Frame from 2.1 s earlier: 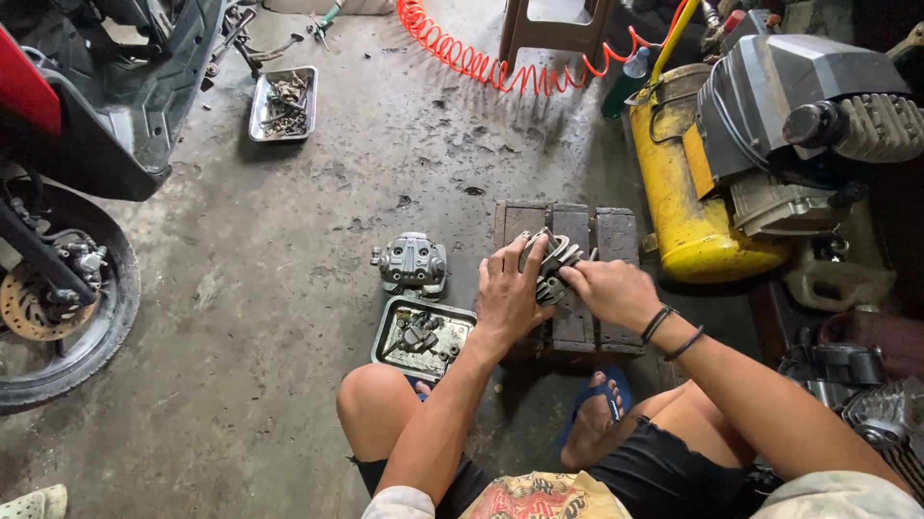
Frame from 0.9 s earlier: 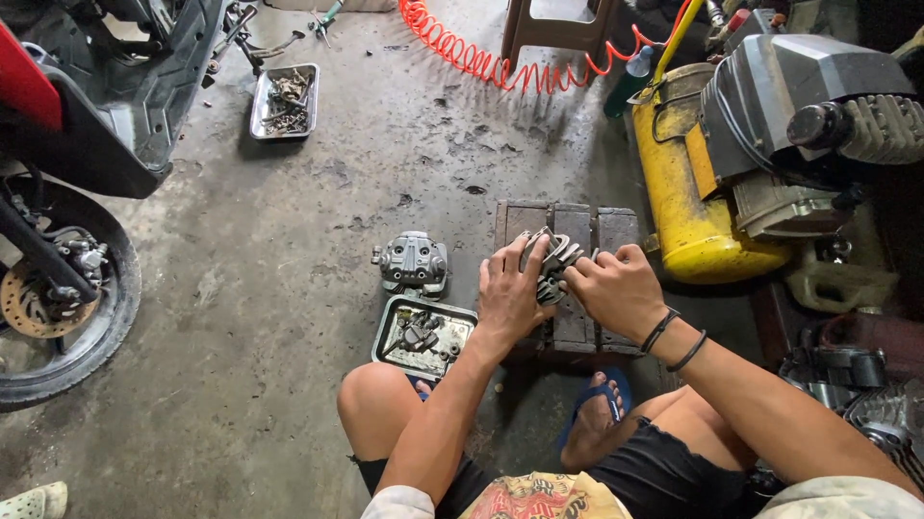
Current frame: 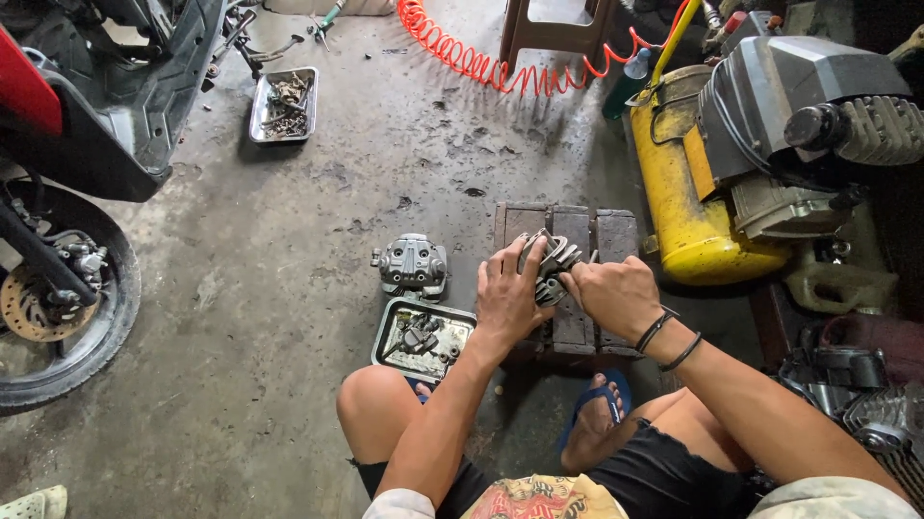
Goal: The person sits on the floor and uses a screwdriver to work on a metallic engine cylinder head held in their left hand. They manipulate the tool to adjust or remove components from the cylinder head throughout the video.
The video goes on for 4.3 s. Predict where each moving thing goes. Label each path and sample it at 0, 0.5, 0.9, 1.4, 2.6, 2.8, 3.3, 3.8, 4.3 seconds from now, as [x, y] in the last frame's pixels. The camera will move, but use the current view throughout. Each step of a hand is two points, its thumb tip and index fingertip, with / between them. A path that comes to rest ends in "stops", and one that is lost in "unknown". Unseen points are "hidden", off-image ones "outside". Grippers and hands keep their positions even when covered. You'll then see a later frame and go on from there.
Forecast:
right hand: [570, 275]/[585, 284] [570, 280]/[577, 271] [569, 278]/[585, 286] [574, 282]/[580, 273] [572, 276]/[591, 287] [572, 282]/[580, 271] [575, 268]/[592, 279] [576, 266]/[595, 282] [601, 271]/[618, 291]

